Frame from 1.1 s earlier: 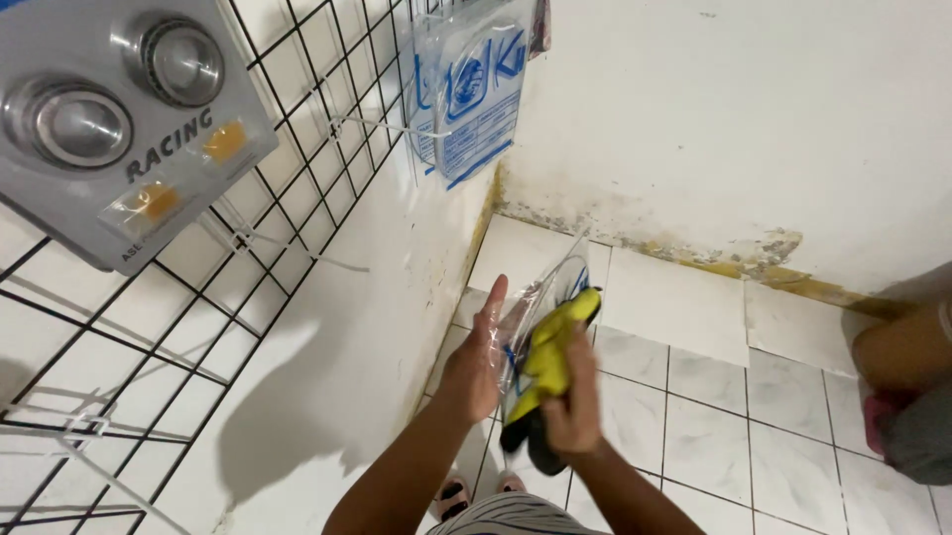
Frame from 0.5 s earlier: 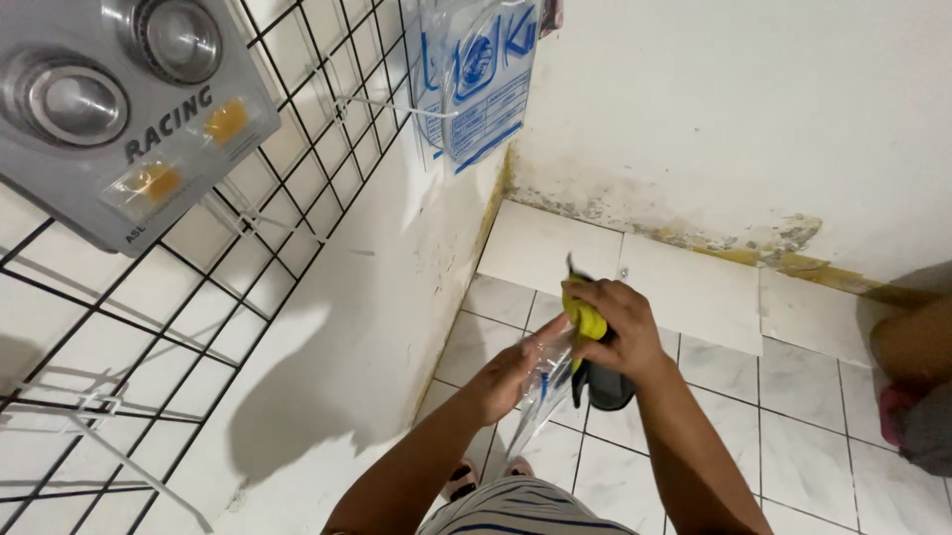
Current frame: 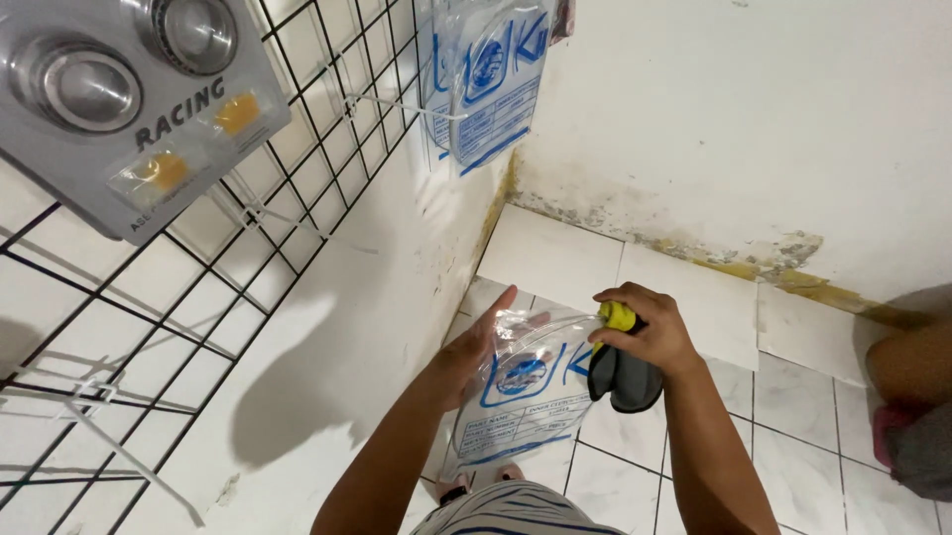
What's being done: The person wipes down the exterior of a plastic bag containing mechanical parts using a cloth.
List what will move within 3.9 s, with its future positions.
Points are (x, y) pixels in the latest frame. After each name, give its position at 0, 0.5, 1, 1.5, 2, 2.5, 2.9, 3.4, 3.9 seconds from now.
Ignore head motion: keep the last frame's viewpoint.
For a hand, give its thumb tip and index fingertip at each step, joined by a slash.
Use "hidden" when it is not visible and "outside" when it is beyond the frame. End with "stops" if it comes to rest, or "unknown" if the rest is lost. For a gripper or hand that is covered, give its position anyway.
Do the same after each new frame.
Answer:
clear plastic parts bag with blue print: (524, 386) (529, 357) (528, 344) (528, 335) (534, 361) (550, 334) (528, 342) (549, 302) (515, 342)
yellow and gray cloth: (622, 357) (626, 340) (625, 339) (606, 340) (591, 351) (582, 352) (602, 361) (618, 337) (560, 346)
left hand: (487, 334)/(512, 292) (495, 346)/(513, 326) (462, 324)/(471, 300) (462, 334)/(464, 299) (540, 318)/(541, 306) (548, 322)/(551, 317) (485, 288)/(489, 289) (519, 308)/(520, 305) (499, 315)/(502, 313)
right hand: (591, 336)/(596, 300) (616, 314)/(634, 277) (676, 297)/(647, 264) (607, 306)/(632, 269) (560, 347)/(575, 318) (553, 349)/(576, 313) (585, 348)/(606, 319) (617, 339)/(649, 325) (538, 343)/(549, 299)

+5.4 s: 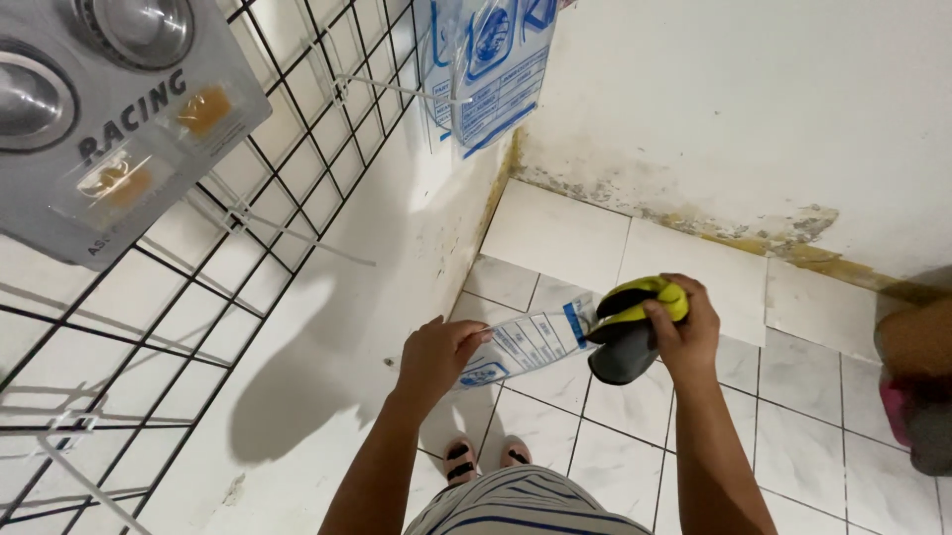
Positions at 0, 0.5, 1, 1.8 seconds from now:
clear plastic parts bag with blue print: (524, 339) (587, 291) (544, 284) (507, 232)
yellow and gray cloth: (632, 322) (553, 312) (564, 292) (522, 351)
left hand: (485, 335)/(486, 330) (513, 336)/(534, 296) (502, 329)/(517, 302) (457, 283)/(452, 246)
right hand: (644, 304)/(666, 280) (521, 378)/(534, 321) (546, 324)/(558, 264) (527, 343)/(524, 299)

